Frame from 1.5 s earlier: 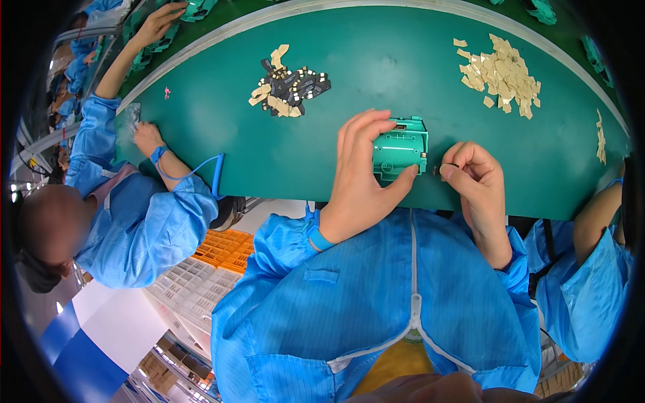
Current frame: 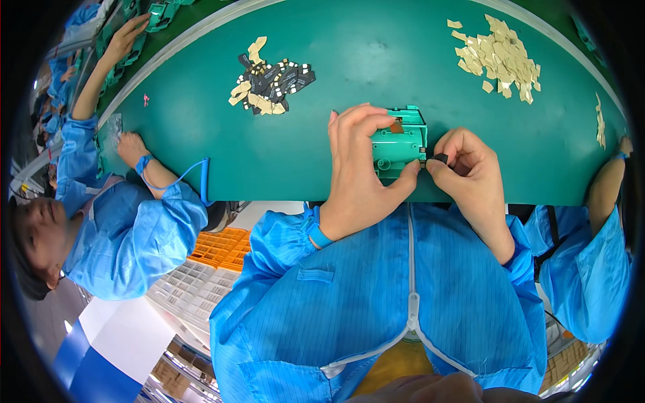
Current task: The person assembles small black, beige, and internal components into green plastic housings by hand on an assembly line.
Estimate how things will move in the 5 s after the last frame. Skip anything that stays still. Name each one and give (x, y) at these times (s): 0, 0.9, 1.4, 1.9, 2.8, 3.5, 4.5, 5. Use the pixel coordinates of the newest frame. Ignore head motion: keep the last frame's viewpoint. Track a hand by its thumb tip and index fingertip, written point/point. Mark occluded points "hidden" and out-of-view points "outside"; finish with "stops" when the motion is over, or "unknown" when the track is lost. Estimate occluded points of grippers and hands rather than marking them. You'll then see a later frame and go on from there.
green plastic housing: (399, 141) (389, 138) (392, 141) (402, 157) (407, 156) (411, 149) (410, 158) (411, 158)
small black component: (438, 159) (420, 156) (415, 163) (411, 185) (409, 183) (409, 179) (410, 188) (411, 192)
left hand: (403, 163)/(392, 116) (394, 157)/(382, 111) (400, 173)/(377, 113) (402, 201)/(393, 122) (392, 192)/(395, 127) (395, 186)/(388, 123) (401, 189)/(387, 135) (400, 191)/(384, 135)
right hand: (429, 165)/(447, 166) (426, 156)/(441, 159) (425, 160)/(437, 160) (423, 186)/(429, 188) (422, 190)/(427, 187) (423, 186)/(433, 185) (419, 193)/(429, 191) (418, 190)/(441, 174)

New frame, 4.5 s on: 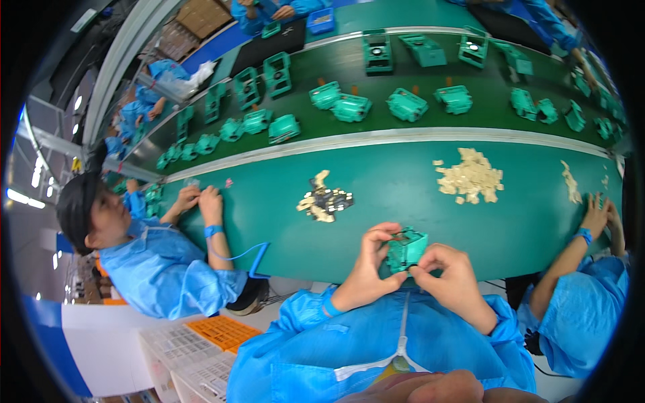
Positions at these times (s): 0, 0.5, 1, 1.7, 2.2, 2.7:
green plastic housing: (407, 250) (407, 249) (410, 253) (413, 252) (409, 246) (487, 108)
small black component: (407, 268) (407, 271) (414, 271) (423, 265) hidden hidden
right hand: (413, 272)/(420, 270) (413, 269)/(427, 257) (417, 268)/(436, 252) (429, 256)/(442, 241) (422, 264)/(438, 236) (497, 108)/(501, 104)

